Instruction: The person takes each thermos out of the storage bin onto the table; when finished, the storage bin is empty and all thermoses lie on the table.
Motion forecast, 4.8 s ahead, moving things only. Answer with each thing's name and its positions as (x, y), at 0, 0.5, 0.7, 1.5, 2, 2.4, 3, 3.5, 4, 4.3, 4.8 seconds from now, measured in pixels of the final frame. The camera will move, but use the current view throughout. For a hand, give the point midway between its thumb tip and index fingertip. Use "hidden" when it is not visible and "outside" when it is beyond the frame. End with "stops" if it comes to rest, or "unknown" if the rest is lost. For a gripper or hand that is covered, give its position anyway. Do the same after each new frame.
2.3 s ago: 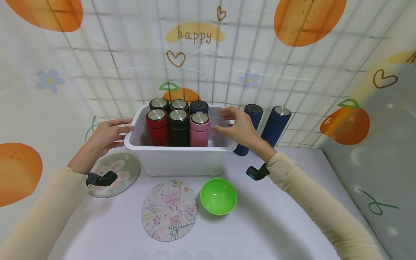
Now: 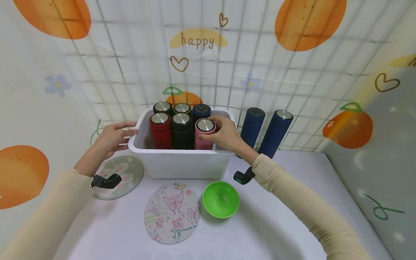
pink thermos: (205, 136) (206, 135) (207, 133) (211, 127) (215, 123) (219, 119) (227, 111) (239, 110) (253, 113) (265, 114) (281, 121)
right hand: (201, 130) (202, 129) (203, 126) (209, 113) (214, 108) (220, 102) (229, 95) (243, 93) (261, 97) (273, 99) (290, 106)

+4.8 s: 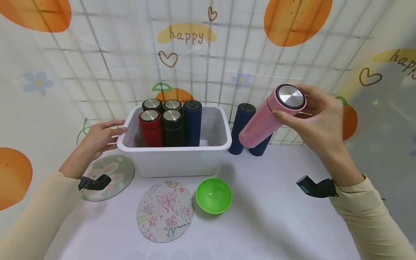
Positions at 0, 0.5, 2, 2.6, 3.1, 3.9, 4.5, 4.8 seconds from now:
pink thermos: (271, 116) (282, 124) (298, 135) (296, 135) (292, 133) stops
right hand: (280, 101) (291, 110) (307, 118) (304, 118) (296, 117) (296, 116) (299, 112) (306, 105)

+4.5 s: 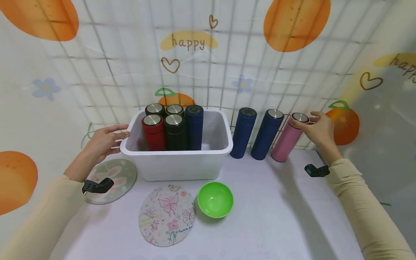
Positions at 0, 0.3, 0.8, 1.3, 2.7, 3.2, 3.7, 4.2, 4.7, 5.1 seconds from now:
right hand: (300, 116) (307, 109) (301, 100) (277, 103) (236, 103) (228, 103) (220, 101) (216, 100) (213, 98) (208, 97)

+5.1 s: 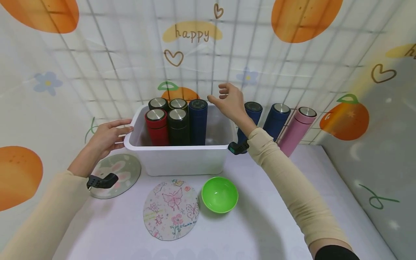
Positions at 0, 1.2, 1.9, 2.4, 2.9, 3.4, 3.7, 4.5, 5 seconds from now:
navy thermos with dark lid: (198, 123) (198, 124) (199, 124) (199, 124) (199, 123) (205, 118) (206, 116) (212, 109) (215, 104)
right hand: (212, 92) (197, 104) (197, 109) (196, 109) (196, 107) (201, 99) (204, 97) (211, 91) (217, 87)

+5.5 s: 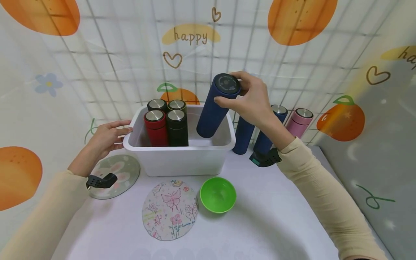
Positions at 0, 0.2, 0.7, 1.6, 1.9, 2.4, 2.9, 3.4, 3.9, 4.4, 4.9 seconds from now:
navy thermos with dark lid: (218, 105) (221, 104) (231, 99) (257, 105) (267, 108) (276, 116) (284, 122) (284, 131) (290, 139) (295, 144) (301, 147)
right hand: (219, 89) (224, 88) (237, 84) (267, 91) (277, 95) (288, 102) (295, 110) (294, 118) (298, 127) (303, 129) (309, 132)

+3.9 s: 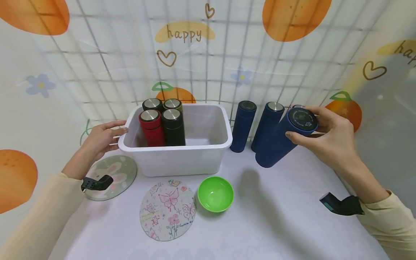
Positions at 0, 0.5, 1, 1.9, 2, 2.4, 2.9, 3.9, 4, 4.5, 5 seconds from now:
navy thermos with dark lid: (286, 137) (291, 142) (297, 145) (309, 144) (310, 144) (316, 142) (319, 140) (317, 134) stops
right hand: (293, 124) (299, 127) (305, 129) (319, 127) (320, 127) (326, 125) (330, 123) (325, 117) (324, 117) (325, 114) (326, 114)

